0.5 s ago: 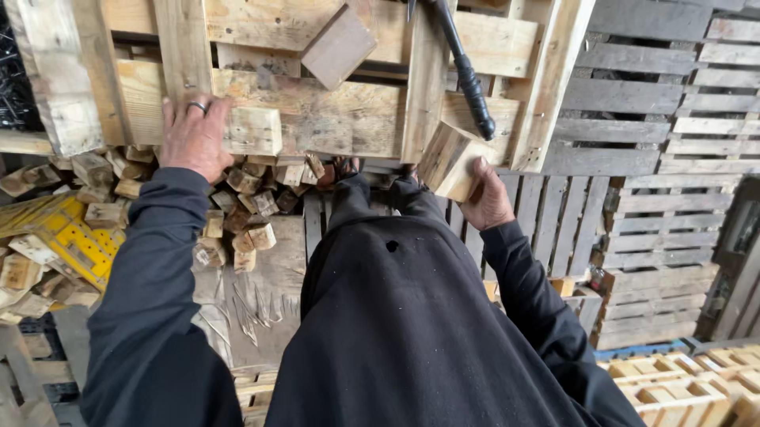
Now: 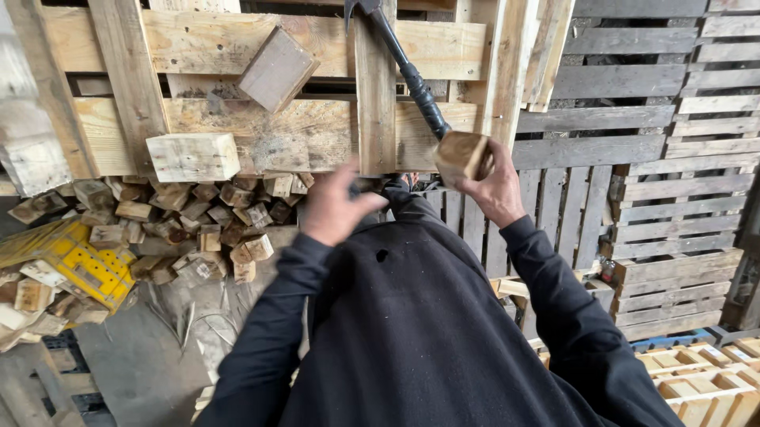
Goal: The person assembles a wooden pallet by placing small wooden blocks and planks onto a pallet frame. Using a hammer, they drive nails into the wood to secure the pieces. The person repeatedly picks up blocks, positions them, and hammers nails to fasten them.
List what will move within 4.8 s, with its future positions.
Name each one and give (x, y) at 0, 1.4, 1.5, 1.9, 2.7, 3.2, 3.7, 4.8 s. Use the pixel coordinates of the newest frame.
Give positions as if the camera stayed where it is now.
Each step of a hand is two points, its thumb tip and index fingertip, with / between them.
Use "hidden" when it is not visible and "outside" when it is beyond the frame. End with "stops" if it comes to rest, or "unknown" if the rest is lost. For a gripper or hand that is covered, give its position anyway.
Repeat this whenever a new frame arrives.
brown wooden block: (461, 158) (437, 156) (438, 155) (439, 156) (452, 156) (456, 157) (436, 159) (461, 142)
grey-faced wooden block: (278, 69) (278, 69) (278, 69) (278, 69) (278, 69) (320, 119) (326, 169) hidden
black claw hammer: (401, 62) (416, 15) (421, 15) (441, 56) stops
left hand: (379, 198)/(350, 154) (447, 15)/(414, 34) (447, 16)/(417, 31) (404, 177)/(405, 127) (354, 135)/(327, 89) (328, 146)/(318, 92) (337, 184)/(344, 140) (382, 53)/(348, 39)
right hand: (452, 183)/(484, 144) (448, 174)/(444, 177) (447, 171)/(441, 175) (453, 190)/(482, 152) (454, 186)/(460, 129) (428, 179)/(441, 135) (397, 185)/(423, 140) outside

